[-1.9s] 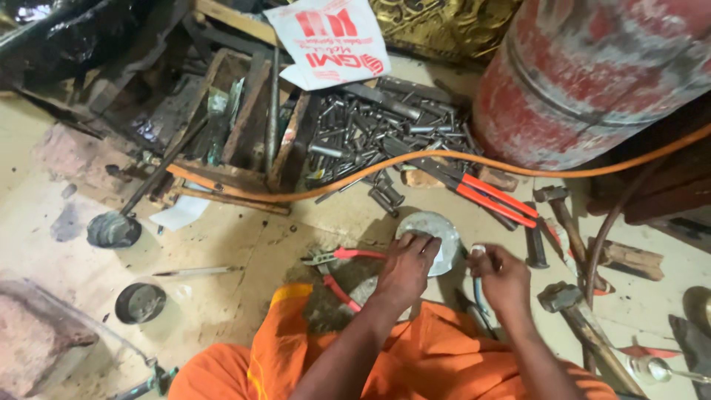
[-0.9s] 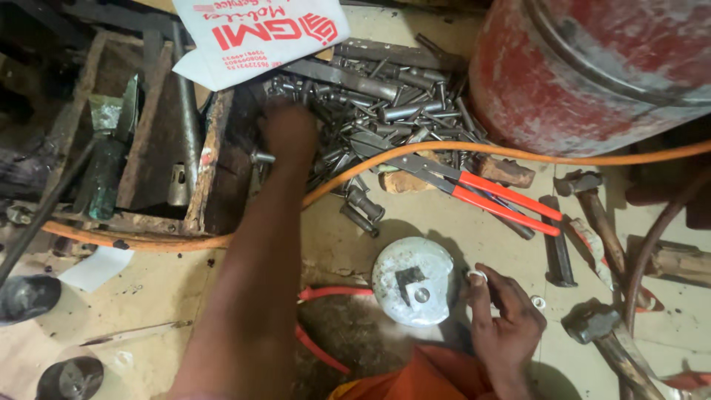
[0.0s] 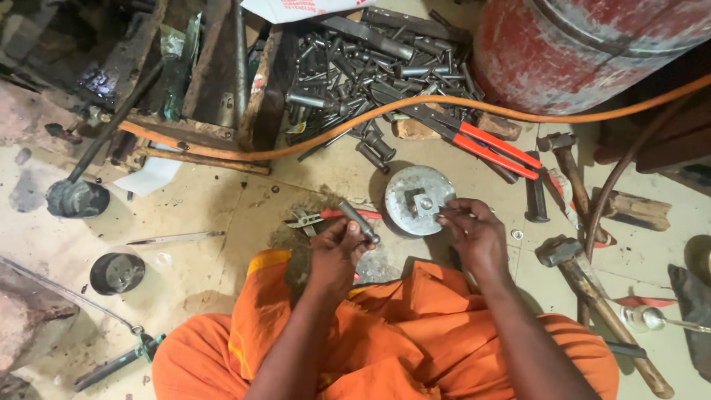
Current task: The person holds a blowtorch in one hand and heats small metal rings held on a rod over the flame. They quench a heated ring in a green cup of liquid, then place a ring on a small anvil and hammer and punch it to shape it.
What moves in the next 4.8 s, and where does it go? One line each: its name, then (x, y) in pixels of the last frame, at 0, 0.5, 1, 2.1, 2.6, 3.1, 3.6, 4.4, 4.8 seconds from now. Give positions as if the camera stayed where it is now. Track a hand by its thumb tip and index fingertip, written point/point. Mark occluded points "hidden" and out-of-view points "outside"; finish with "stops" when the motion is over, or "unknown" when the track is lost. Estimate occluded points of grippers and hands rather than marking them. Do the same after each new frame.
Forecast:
small square metal die block: (424, 203) (424, 203) (422, 203) (423, 203) (421, 202) (419, 201) (458, 199) stops
cylindrical steel punch: (358, 221) (361, 220) (362, 220) (362, 222) (361, 222) (351, 223) (327, 216) (309, 216) (295, 209)
slim black-handled hammer: (625, 349) (625, 349) (625, 349) (625, 349) (625, 349) (625, 349) hidden hidden (570, 302)
small silver ring: hidden hidden hidden (419, 196) (419, 197) (442, 196) (469, 196) stops
left hand: (354, 224)/(362, 228) (356, 221)/(366, 224) (358, 222)/(369, 225) (359, 222)/(369, 226) (358, 223)/(367, 227) (348, 227)/(358, 228) (332, 227)/(333, 223) (324, 217)/(317, 225) (311, 211)/(302, 204)
right hand: (443, 221)/(442, 210) (432, 216)/(434, 197) (430, 210)/(430, 198) (433, 198)/(434, 195) (433, 200)/(435, 196) (419, 206)/(427, 200) (564, 222)/(565, 215) (585, 359)/(606, 340) (607, 312)/(615, 298)

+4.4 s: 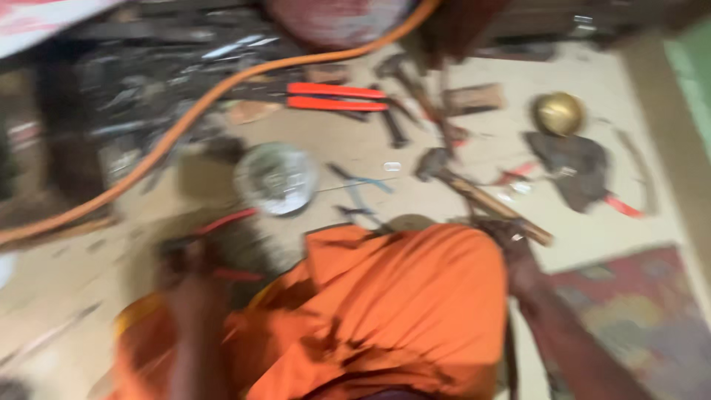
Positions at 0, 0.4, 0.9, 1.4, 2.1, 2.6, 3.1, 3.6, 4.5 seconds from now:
cylindrical steel punch: (180, 244) (153, 245) (249, 148) (276, 133) (281, 140) (284, 143) (284, 134) (291, 136) (294, 139)
slim black-handled hammer: hidden (457, 202) (480, 184) (492, 181) (495, 182) (498, 182) (500, 184) (502, 185) (398, 148)
left hand: (198, 237)/(195, 248) (174, 240)/(159, 237) (263, 161)/(251, 146) (290, 147)/(277, 135) (291, 152)/(280, 143) (293, 156)/(282, 145) (295, 148)/(285, 140) (299, 150)/(290, 141) (299, 153)/(289, 141)
right hand: (491, 242)/(500, 219) (495, 194)/(497, 180) (493, 228)/(486, 217) (502, 220)/(495, 210) (502, 217)/(495, 208) (504, 219)/(496, 208) (504, 218)/(497, 208) (505, 218)/(498, 207) (425, 193)/(425, 151)

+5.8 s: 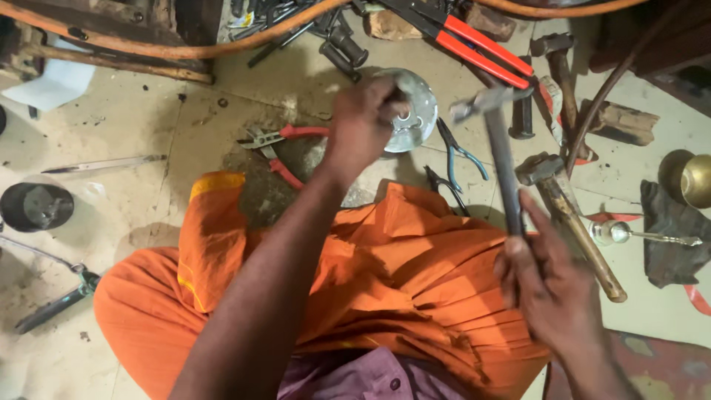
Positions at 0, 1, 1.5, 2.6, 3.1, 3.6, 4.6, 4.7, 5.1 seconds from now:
cylindrical steel punch: (389, 92) (312, 108) (315, 115) (355, 81) (386, 83) (403, 93) (413, 100) stops
slim black-handled hammer: (507, 183) (423, 258) (423, 258) (423, 258) (423, 258) (423, 258) (561, 166) (559, 148) (501, 181)
left hand: (402, 101)/(403, 88) (320, 119)/(313, 101) (326, 127)/(319, 110) (363, 99)/(363, 76) (391, 102)/(391, 81) (406, 112)/(405, 90) (407, 118)/(409, 100) (405, 118)/(408, 101) (405, 117)/(414, 97)
right hand: (503, 242)/(515, 194) (403, 132)/(407, 112) (414, 107)/(416, 103) (403, 110)/(409, 105) (401, 110)/(410, 105) (426, 187)/(434, 176) (548, 196)/(581, 150) (528, 172)/(564, 123) (492, 180)/(503, 140)

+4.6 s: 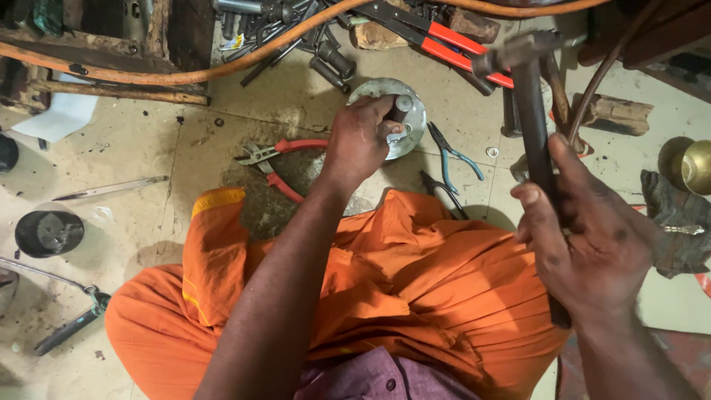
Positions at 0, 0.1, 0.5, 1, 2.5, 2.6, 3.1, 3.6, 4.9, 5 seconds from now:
cylindrical steel punch: (401, 108) (402, 107) (403, 107) (297, 131) (307, 143) (309, 143) (311, 143) (309, 144) (315, 122) (315, 123)
slim black-handled hammer: (539, 167) (531, 151) (486, 183) (429, 253) stops
left hand: (396, 126)/(397, 108) (394, 125)/(396, 109) (394, 125)/(402, 105) (310, 139)/(305, 127) (317, 151)/(308, 138) (322, 153)/(315, 141) (321, 152)/(316, 140) (317, 152)/(313, 139) (327, 134)/(317, 119) (327, 134)/(315, 120)
right hand: (532, 196)/(559, 149) (508, 174)/(537, 126) (479, 182)/(487, 143) (410, 226)/(402, 210) (414, 120)/(418, 111) (408, 121)/(411, 112) (398, 123)/(400, 114) (391, 122)/(401, 111) (394, 128)/(395, 115) (394, 120)/(395, 111)

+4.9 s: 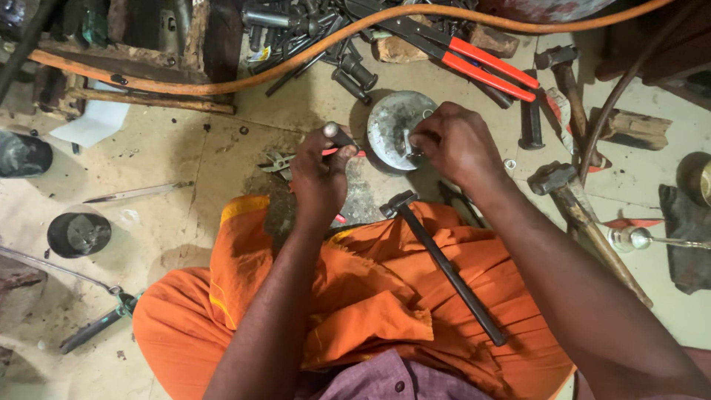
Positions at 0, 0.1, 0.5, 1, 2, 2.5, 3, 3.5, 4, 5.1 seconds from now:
cylindrical steel punch: (340, 137) (340, 138) (336, 143) (336, 144) (338, 142) (336, 145) (338, 148) (338, 149) (339, 148) (313, 164)
left hand: (351, 148)/(343, 134) (351, 148)/(341, 135) (347, 154)/(339, 141) (347, 156)/(339, 141) (349, 153)/(342, 139) (346, 156)/(338, 141) (348, 159)/(336, 144) (348, 161)/(339, 147) (350, 161)/(340, 145) (338, 164)/(331, 158)
right hand: (416, 143)/(417, 130) (417, 136)/(418, 127) (412, 156)/(416, 143) (421, 134)/(425, 130) (421, 135)/(423, 131) (419, 138)/(418, 130) (421, 134)/(417, 128) (409, 135)/(421, 133) (406, 132)/(424, 129) (569, 163)/(579, 171)

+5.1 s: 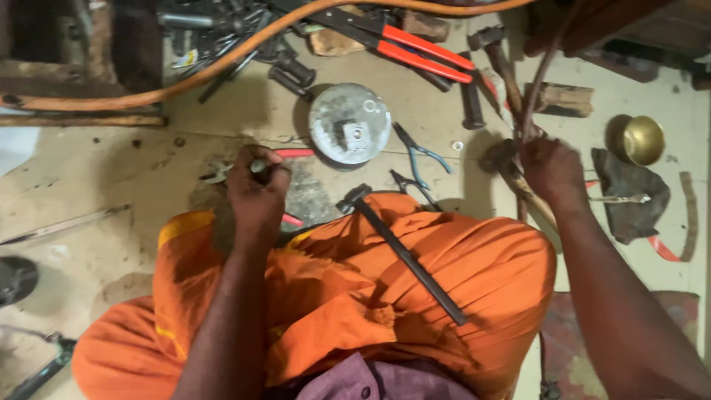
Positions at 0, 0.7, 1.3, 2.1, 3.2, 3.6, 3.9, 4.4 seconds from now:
cylindrical steel punch: (261, 168) (338, 144) (341, 143) (340, 141) (355, 112) (359, 115) (362, 116) (366, 115)
slim black-handled hammer: (404, 254) (404, 254) (404, 254) (404, 254) (412, 249) (494, 241) (524, 213) (475, 168)
heavy hammer with long wooden handle: (533, 198) (496, 160) (432, 159) (440, 162) (507, 180) (507, 180) (507, 180) hidden
left hand: (288, 165)/(280, 159) (364, 155)/(338, 114) (362, 152)/(334, 112) (362, 150)/(332, 107) (369, 125)/(360, 105) (372, 131)/(365, 109) stops
right hand: (511, 138)/(520, 145) (463, 152)/(463, 115) (403, 151)/(393, 118) (403, 152)/(401, 116) (394, 243)/(402, 228) (477, 235)/(475, 216) (515, 215)/(522, 188) (481, 192)/(483, 152)

